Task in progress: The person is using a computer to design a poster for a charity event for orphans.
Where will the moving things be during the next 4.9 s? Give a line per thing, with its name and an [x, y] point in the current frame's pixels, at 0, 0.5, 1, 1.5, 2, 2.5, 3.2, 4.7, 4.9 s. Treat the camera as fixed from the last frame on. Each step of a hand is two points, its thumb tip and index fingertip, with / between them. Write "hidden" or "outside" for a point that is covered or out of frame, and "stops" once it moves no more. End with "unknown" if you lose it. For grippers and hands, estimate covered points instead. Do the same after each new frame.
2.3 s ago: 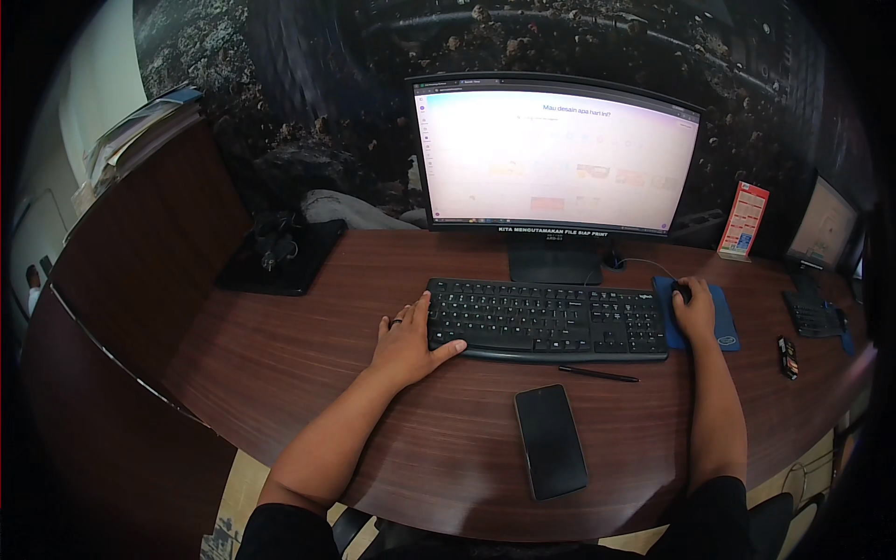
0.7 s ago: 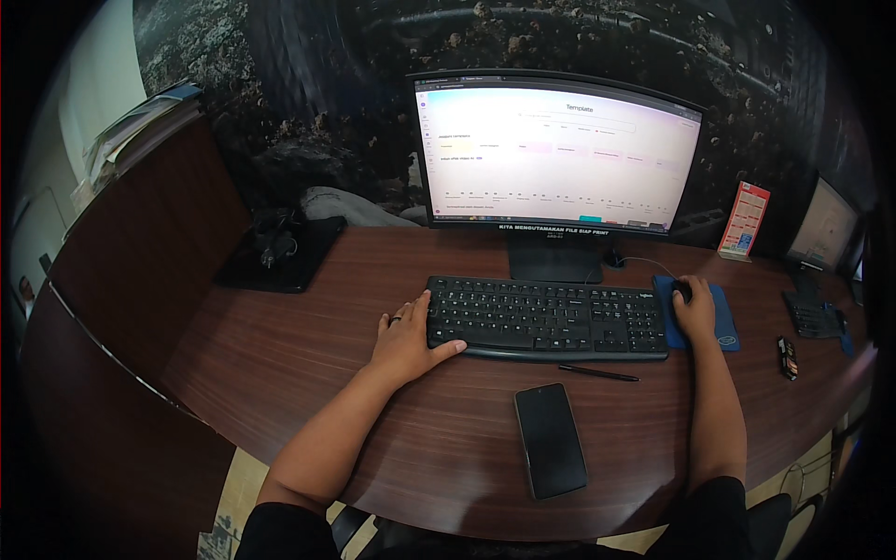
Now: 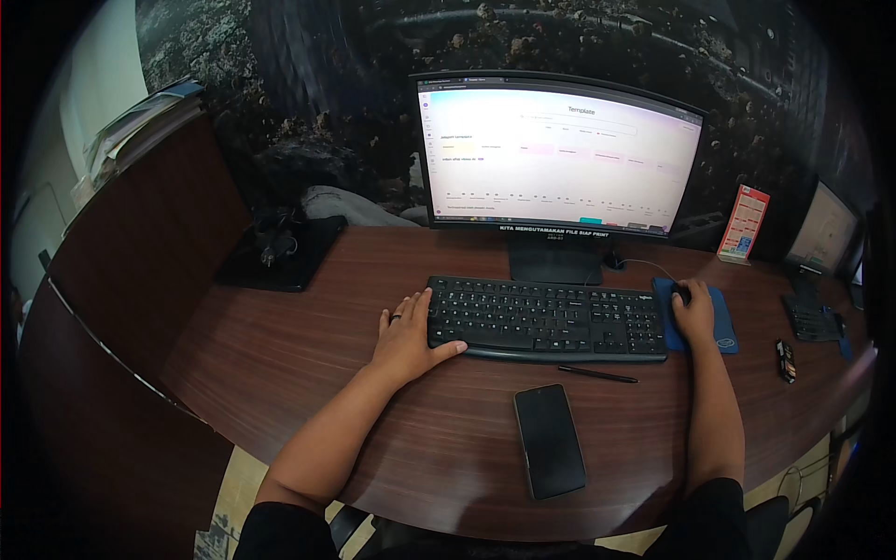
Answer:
left hand: [463, 349]/[422, 291] [466, 343]/[448, 307] [468, 347]/[443, 312] [470, 346]/[445, 305] [469, 345]/[446, 306] [471, 345]/[445, 308] [471, 345]/[447, 309] [463, 346]/[437, 305] [453, 341]/[421, 298]
right hand: [677, 297]/[682, 282] [586, 311]/[591, 295] [527, 331]/[516, 319] [542, 320]/[517, 298] [539, 337]/[519, 333] [539, 319]/[518, 301] [547, 328]/[525, 317] [559, 330]/[537, 329] [626, 329]/[610, 319]

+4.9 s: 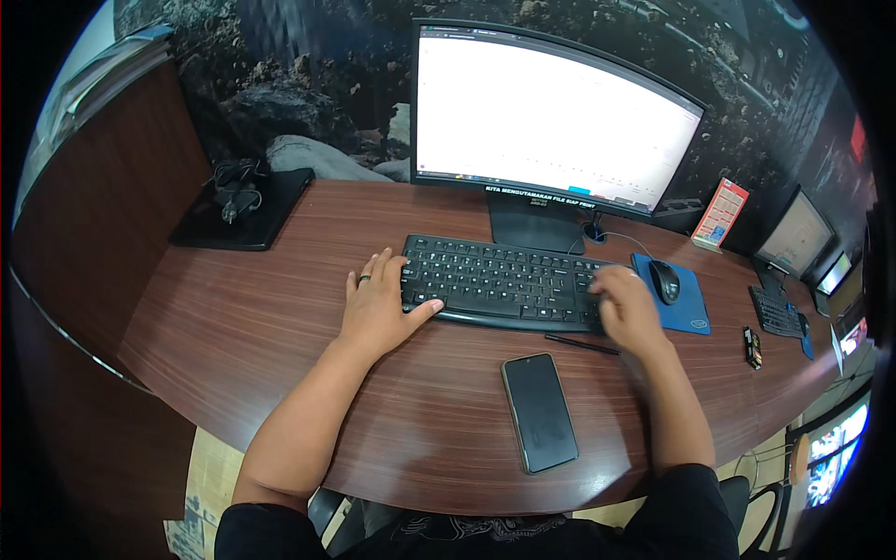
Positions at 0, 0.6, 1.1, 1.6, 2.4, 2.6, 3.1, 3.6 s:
right hand: [616, 302]/[601, 291] [663, 322]/[663, 302] [669, 266]/[676, 257] [659, 275]/[668, 261] stops

